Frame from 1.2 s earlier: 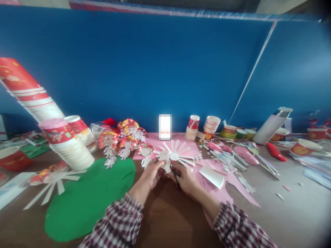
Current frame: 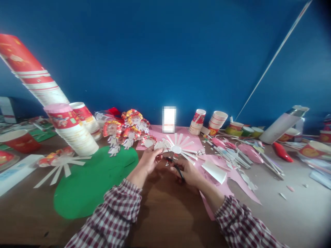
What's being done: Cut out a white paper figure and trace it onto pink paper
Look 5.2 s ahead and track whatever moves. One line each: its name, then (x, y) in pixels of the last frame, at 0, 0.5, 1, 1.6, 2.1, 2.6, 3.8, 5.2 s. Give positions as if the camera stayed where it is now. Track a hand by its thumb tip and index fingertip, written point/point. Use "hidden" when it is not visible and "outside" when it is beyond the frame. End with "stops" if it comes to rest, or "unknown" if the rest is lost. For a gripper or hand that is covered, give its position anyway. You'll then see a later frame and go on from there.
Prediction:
white paper figure cutout: (161, 147) (163, 148) (163, 149) (166, 152) (166, 151) (166, 152) stops
left hand: (164, 149)/(163, 149) (163, 151)/(161, 151) (164, 151)/(162, 151) (168, 154)/(167, 154) stops

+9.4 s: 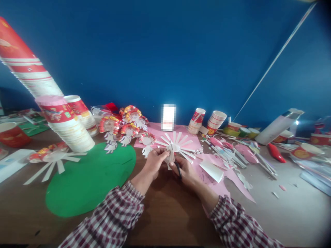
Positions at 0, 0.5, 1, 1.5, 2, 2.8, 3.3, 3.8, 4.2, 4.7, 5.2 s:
black-handled scissors: (177, 165) (177, 166) (177, 168) (177, 166) (176, 166) (178, 168) (178, 169) (179, 170) stops
right hand: (169, 165)/(171, 168) (170, 166)/(172, 168) (170, 167)/(171, 170) (169, 166)/(171, 171) (169, 167)/(170, 168) (170, 170)/(167, 166) (171, 170)/(167, 167) (173, 171)/(167, 167) (171, 169)/(167, 166) stops

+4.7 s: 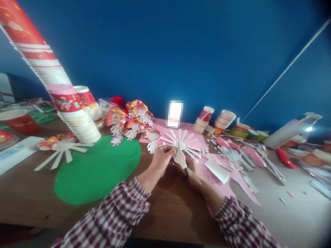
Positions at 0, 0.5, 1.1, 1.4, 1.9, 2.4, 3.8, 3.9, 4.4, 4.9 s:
right hand: (176, 165)/(174, 165) (176, 166)/(174, 165) (176, 164)/(179, 168) (176, 162)/(178, 166) (176, 162)/(176, 165) (176, 164)/(178, 168) stops

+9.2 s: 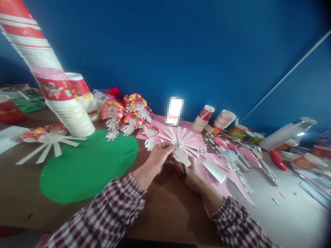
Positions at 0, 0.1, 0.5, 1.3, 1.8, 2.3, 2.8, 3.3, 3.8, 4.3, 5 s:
white paper figure cutout: (181, 156) (180, 156) (179, 158) (173, 159) (171, 157) (169, 159) (171, 156) (172, 153) (171, 152) (172, 148) (170, 145)
black-handled scissors: (184, 168) (185, 169) (186, 170) (183, 165) (186, 156) (184, 157) (186, 153) (186, 154) (185, 155) (185, 155) (183, 156)
right hand: (177, 166)/(176, 163) (178, 165)/(176, 162) (177, 166)/(174, 164) (179, 166)/(177, 168) (180, 153)/(179, 157) (178, 156)/(177, 156) (178, 155)/(179, 153) stops

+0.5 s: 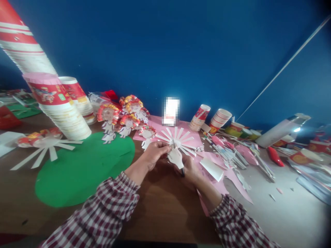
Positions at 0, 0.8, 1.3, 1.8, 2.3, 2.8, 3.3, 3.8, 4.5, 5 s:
white paper figure cutout: (175, 158) (170, 159) (167, 157) (166, 159) (167, 156) (169, 154) (167, 152) (168, 148) (165, 145) (165, 145)
black-handled scissors: (182, 170) (179, 165) (182, 155) (180, 157) (183, 152) (182, 154) (182, 155) (182, 154) (179, 156) (177, 157)
right hand: (173, 166)/(170, 164) (176, 166)/(174, 168) (176, 153)/(176, 157) (175, 156)/(173, 156) (175, 155)/(176, 153) stops

